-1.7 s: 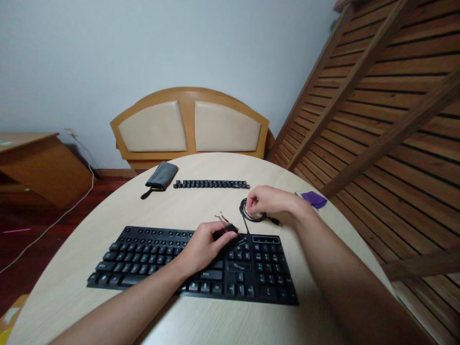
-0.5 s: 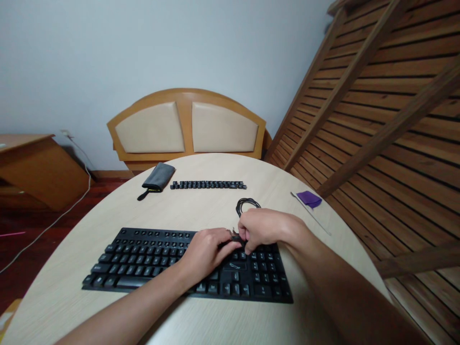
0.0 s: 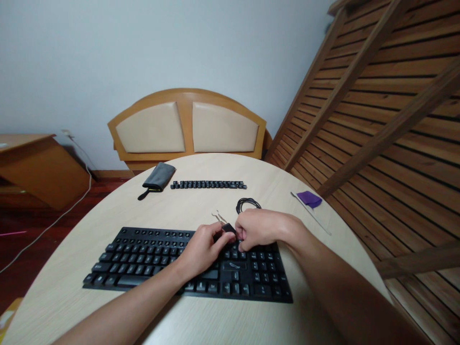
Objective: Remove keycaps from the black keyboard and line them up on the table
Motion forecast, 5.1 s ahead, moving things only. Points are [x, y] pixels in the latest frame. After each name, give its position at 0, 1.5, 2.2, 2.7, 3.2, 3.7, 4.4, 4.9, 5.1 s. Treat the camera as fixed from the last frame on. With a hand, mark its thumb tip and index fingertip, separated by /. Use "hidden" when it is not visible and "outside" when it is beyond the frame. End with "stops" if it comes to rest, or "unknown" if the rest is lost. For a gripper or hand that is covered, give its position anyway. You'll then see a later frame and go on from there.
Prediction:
black keyboard: [190, 263] [190, 263] [190, 263] [190, 263] [190, 263] [190, 263] [185, 267] [177, 269] [177, 269]
black wire keycap puller: [229, 228] [215, 217] [216, 217] [217, 217] [217, 217] [220, 220] [220, 223] [226, 230] [228, 233]
black keycap: [241, 244] [248, 190] [251, 187] stops
left hand: [234, 233]/[234, 241] [223, 219]/[223, 226] [223, 219]/[224, 227] [224, 219]/[224, 227] [224, 220]/[224, 228] [227, 222]/[226, 231] [226, 226]/[224, 236] [232, 235]/[231, 244] [233, 237]/[233, 246]
right hand: [244, 250]/[243, 243] [248, 193]/[246, 190] [252, 190]/[249, 186] [251, 189]/[248, 186] [250, 189]/[247, 185] [254, 189]/[254, 188] [248, 282]/[236, 238] [243, 279]/[233, 246] [247, 267]/[240, 249]

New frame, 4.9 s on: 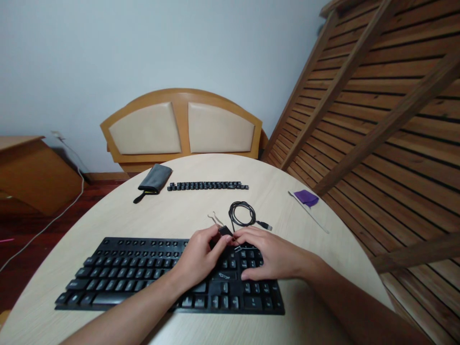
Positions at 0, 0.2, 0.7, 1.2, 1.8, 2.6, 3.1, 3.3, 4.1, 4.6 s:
black wire keycap puller: [225, 232] [227, 234] [228, 236] [233, 246] [228, 236] [222, 229] stops
black keycap: hidden hidden hidden hidden [242, 247] [235, 246] [261, 202] [260, 201] [253, 187] [251, 187]
left hand: [231, 236]/[230, 245] [233, 239]/[232, 248] [234, 243]/[235, 252] [238, 251]/[241, 254] [233, 239]/[235, 247] [229, 234]/[227, 244] stops
right hand: [244, 281]/[233, 248] [247, 268]/[240, 250] [251, 258]/[242, 251] [247, 260]/[242, 253] [244, 255]/[240, 247] [238, 253]/[233, 249] [262, 206]/[259, 201] [261, 204]/[259, 200] [254, 189]/[252, 184] [252, 189]/[251, 185]

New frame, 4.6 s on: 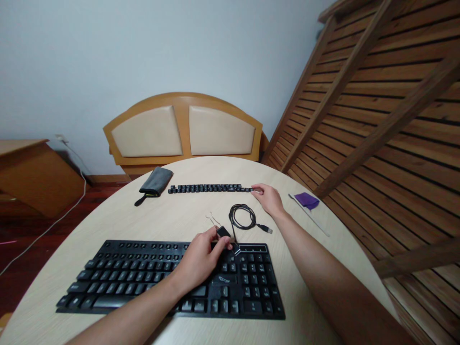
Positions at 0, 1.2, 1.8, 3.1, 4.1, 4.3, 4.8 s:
black keyboard: [177, 278] [172, 280] [164, 279] stops
black wire keycap puller: [223, 233] [230, 242] [227, 240] [234, 251] [228, 240] [226, 238] [225, 235]
left hand: [229, 236]/[230, 246] [234, 248]/[232, 253] [233, 245]/[233, 252] [239, 256]/[241, 259] [234, 244]/[235, 255] [232, 242]/[231, 252] [230, 239]/[229, 250]
right hand: [252, 192]/[251, 188] [250, 280]/[239, 250] [240, 280]/[237, 255] [246, 270]/[239, 256] [242, 262]/[238, 255] [241, 260]/[238, 251] [237, 262]/[235, 256]

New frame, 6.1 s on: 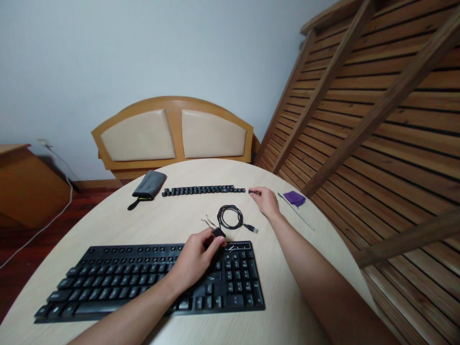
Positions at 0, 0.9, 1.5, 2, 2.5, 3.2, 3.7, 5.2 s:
black wire keycap puller: [218, 233] [218, 233] [224, 241] [225, 241] [235, 244] [229, 237] [223, 231] [225, 233]
black keycap: hidden hidden hidden hidden hidden [240, 249] [238, 250] [254, 191]
left hand: [224, 236]/[224, 246] [224, 237]/[226, 246] [228, 245]/[233, 251] [231, 244]/[231, 256] [240, 249]/[243, 252] [235, 241]/[236, 251] [229, 234]/[230, 243] [229, 235]/[230, 245]
right hand: [251, 193]/[248, 190] [252, 190]/[245, 187] [251, 184]/[245, 181] [252, 271]/[238, 245] [247, 267]/[244, 253] [243, 256]/[241, 249] [238, 252]/[235, 245] [256, 194]/[253, 191]

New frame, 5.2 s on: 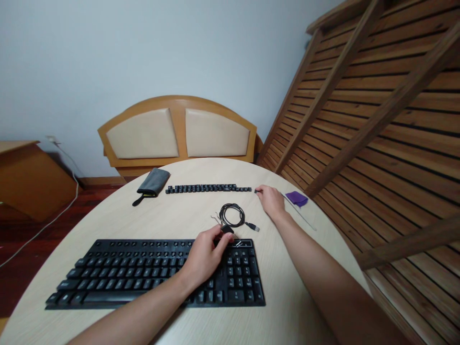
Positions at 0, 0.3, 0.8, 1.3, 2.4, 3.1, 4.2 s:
black wire keycap puller: [227, 230] [227, 230] [228, 229] [227, 230] [231, 236] [229, 235] [235, 242]
left hand: [232, 232]/[233, 242] [232, 232]/[233, 242] [232, 233]/[233, 242] [232, 232]/[233, 242] [237, 240]/[238, 249] [236, 236]/[237, 248] [240, 245]/[241, 254]
right hand: [258, 194]/[256, 191] [257, 190]/[254, 188] [257, 191]/[253, 188] [257, 192]/[254, 186] [254, 258]/[249, 251] [249, 262]/[241, 250] [246, 264]/[243, 256]

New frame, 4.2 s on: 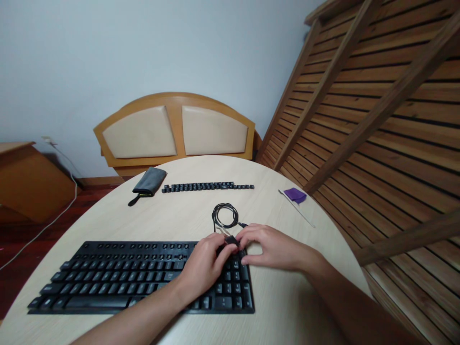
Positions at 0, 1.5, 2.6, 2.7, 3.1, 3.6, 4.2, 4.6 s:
black wire keycap puller: [231, 241] [222, 230] [222, 231] [222, 231] [222, 231] [222, 232] [222, 231] [217, 232]
black keycap: hidden [239, 238] [259, 186] [257, 186] stops
left hand: [236, 244]/[237, 253] [227, 233]/[230, 240] [227, 234]/[230, 243] [227, 234]/[229, 243] [227, 234]/[230, 242] [227, 234]/[229, 242] [227, 234]/[231, 240] [222, 235]/[229, 238]
right hand: [242, 263]/[239, 255] [240, 241]/[239, 237] [258, 189]/[256, 185] [257, 189]/[256, 185] [256, 188]/[255, 185] [255, 188]/[254, 185] [255, 193]/[257, 178] [219, 250]/[212, 231]

